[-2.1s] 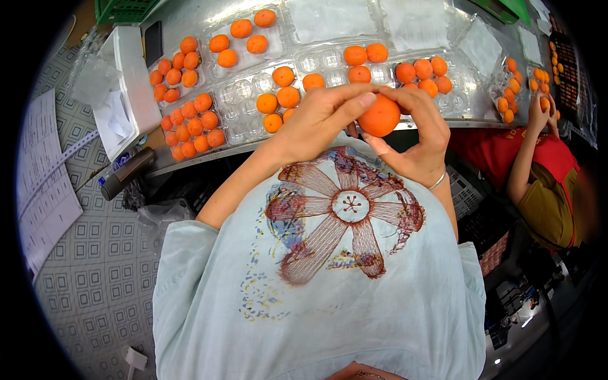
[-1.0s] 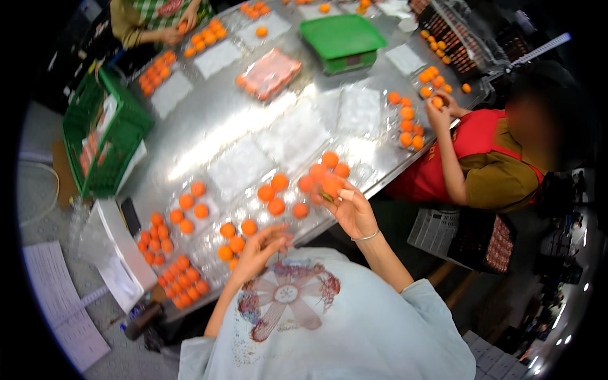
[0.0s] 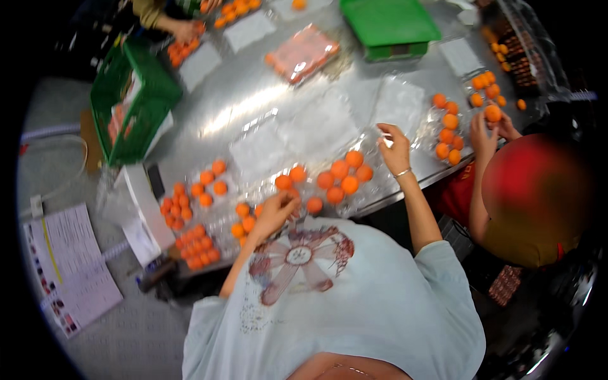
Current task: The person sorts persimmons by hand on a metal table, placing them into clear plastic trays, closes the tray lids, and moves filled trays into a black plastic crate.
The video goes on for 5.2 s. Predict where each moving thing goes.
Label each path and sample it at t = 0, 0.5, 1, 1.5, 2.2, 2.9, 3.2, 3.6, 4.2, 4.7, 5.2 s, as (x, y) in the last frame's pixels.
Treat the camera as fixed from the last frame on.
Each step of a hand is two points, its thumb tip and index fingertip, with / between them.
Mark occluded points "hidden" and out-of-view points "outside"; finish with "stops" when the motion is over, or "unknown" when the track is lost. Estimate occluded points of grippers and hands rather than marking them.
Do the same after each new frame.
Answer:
orange persimmon: (364, 173) (364, 173) (364, 173) (362, 180) (287, 252) (280, 257) (285, 260) (281, 261) (278, 225) (257, 194) (260, 194)
left hand: (298, 201)/(297, 203) (318, 216)/(316, 214) (306, 227)/(304, 221) (292, 231)/(292, 221) (289, 242)/(296, 219) (288, 250)/(289, 223) (265, 236)/(274, 219) (263, 235)/(267, 232) (245, 239)/(253, 255) (250, 246)/(249, 251) (255, 248)/(250, 247)
right hand: (379, 138)/(378, 123) (371, 178)/(367, 156) (374, 178)/(368, 162) (366, 186)/(369, 165) (304, 250)/(301, 225) (299, 257)/(293, 229) (305, 263)/(296, 230) (303, 262)/(289, 227) (309, 200)/(273, 214) (270, 197)/(260, 181) (272, 196)/(260, 184)

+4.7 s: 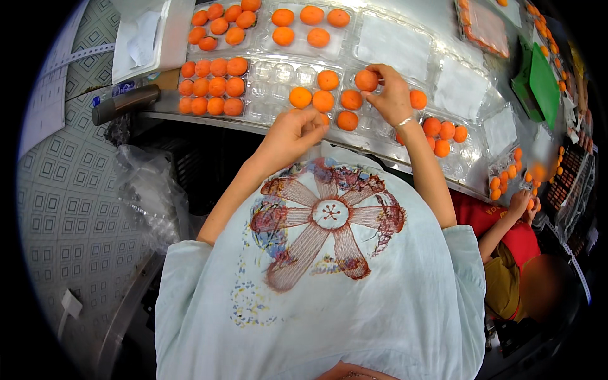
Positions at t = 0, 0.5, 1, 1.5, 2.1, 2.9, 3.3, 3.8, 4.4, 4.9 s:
orange persimmon: (460, 134) (460, 134) (460, 134) (465, 138) (464, 172) (393, 107) (379, 90) stops
orange persimmon: (447, 130) (447, 130) (447, 130) (447, 130) (447, 130) (447, 130) (447, 130) (447, 130) (445, 129) (435, 145)
left hand: (326, 129)/(316, 134) (318, 133)/(312, 128) (345, 141)/(340, 134) (370, 155)/(370, 147) (448, 191)/(470, 152) (387, 118)/(391, 91) (370, 97)/(378, 77) (366, 93)/(375, 74) (362, 96)/(370, 73) (390, 146)/(405, 109)
right hand: (365, 92)/(371, 70) (359, 92)/(359, 71) (458, 143)/(468, 125) (456, 142)/(467, 128) (472, 163)/(448, 144) (418, 155)/(402, 146) (417, 164)/(408, 155) (428, 164)/(433, 156) (435, 131)/(449, 119) (448, 149)/(427, 126)

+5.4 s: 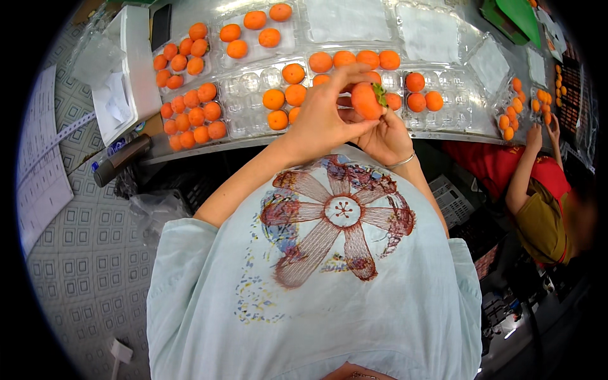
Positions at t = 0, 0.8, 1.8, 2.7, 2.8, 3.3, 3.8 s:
orange persimmon: (368, 100) (349, 81) stops
orange persimmon: (415, 82) (415, 82) (418, 101) (371, 97) (358, 97) (350, 104) (348, 104)
left hand: (377, 119)/(370, 82) (347, 90)/(347, 71) (345, 95)/(349, 69) (377, 118)/(372, 81) (364, 116)/(359, 82) (347, 110)/(351, 95) (345, 114)/(346, 98)
right hand: (378, 100)/(345, 95) (418, 103)/(430, 90) (416, 112)/(424, 89) (395, 110)/(373, 101) (401, 119)/(395, 107) (417, 113)/(414, 90) (416, 114)/(421, 92)

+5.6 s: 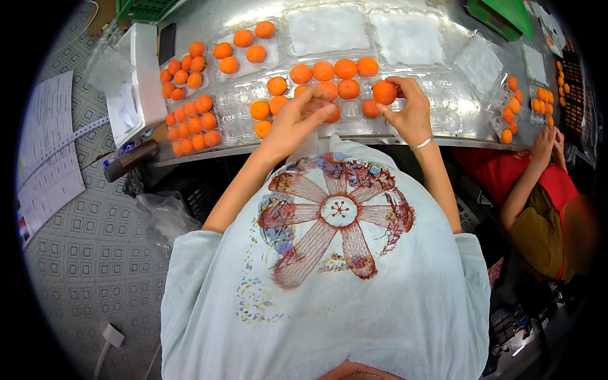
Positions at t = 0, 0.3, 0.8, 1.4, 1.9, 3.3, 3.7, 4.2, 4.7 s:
orange persimmon: (385, 92) (373, 88) stops
orange persimmon: (417, 104) (417, 104) (419, 104) (419, 108) (292, 114) (264, 90) (260, 90) (256, 92) (256, 93)
open clear plastic clamshell tray: (413, 68) (413, 68) (413, 68) (413, 68) (413, 68) (413, 68) (413, 68) (413, 68) (424, 78)
left hand: (332, 111)/(330, 100) (312, 123)/(311, 117) (307, 128)/(308, 121) (312, 140)/(311, 132) (293, 152)/(286, 98) (265, 101)/(262, 82) (264, 99)/(253, 84) (260, 99)/(253, 85) (269, 115)/(258, 102)
right hand: (378, 106)/(387, 82) (373, 100)/(376, 79) (412, 112)/(418, 87) (426, 118)/(420, 95) (301, 131)/(305, 91) (338, 146)/(335, 137) (396, 127)/(394, 116) (449, 85)/(454, 61) (465, 91)/(454, 68)

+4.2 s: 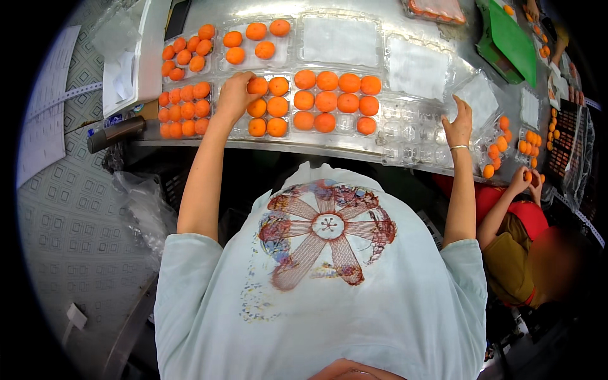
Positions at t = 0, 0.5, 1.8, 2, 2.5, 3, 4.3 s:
open clear plastic clamshell tray: (415, 101) (424, 105) (136, 282) (161, 247) (156, 262) (157, 236) hidden
left hand: (259, 94)/(256, 79) (266, 113)/(258, 97) (155, 318)/(150, 311) (173, 290)/(168, 285) (157, 254)/(137, 253) (167, 243)/(144, 245) (384, 197)/(375, 187)
right hand: (444, 115)/(455, 94) (458, 123)/(452, 100) (170, 308)/(143, 295) (187, 300)/(167, 284) (176, 276)/(160, 257) (189, 288)/(178, 268) (359, 255)/(362, 254)

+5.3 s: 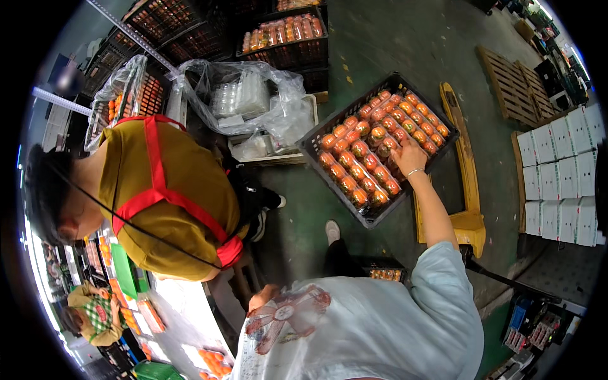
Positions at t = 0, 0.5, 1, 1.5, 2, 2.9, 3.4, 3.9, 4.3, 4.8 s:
closed clear tray of persimmons: (391, 147) (402, 142) (397, 139) (428, 136) (264, 332) (213, 327) (211, 321) (214, 313) (216, 305) (215, 310)
left hand: (278, 295)/(274, 289) (285, 290)/(281, 280) (287, 292)/(284, 283) (299, 272)/(298, 262) (226, 318)/(258, 308) (206, 335)/(204, 326) (211, 327)/(197, 322) (230, 323)/(225, 320) (241, 311)/(240, 311) (241, 317)/(239, 315)
right hand: (395, 153)/(405, 144) (405, 152)/(412, 142) (401, 148)/(411, 139) (452, 141)/(451, 127) (292, 345)/(272, 342) (222, 327)/(214, 331) (226, 322)/(213, 326) (230, 312)/(233, 310) (232, 305)/(234, 305) (232, 312)/(233, 313)

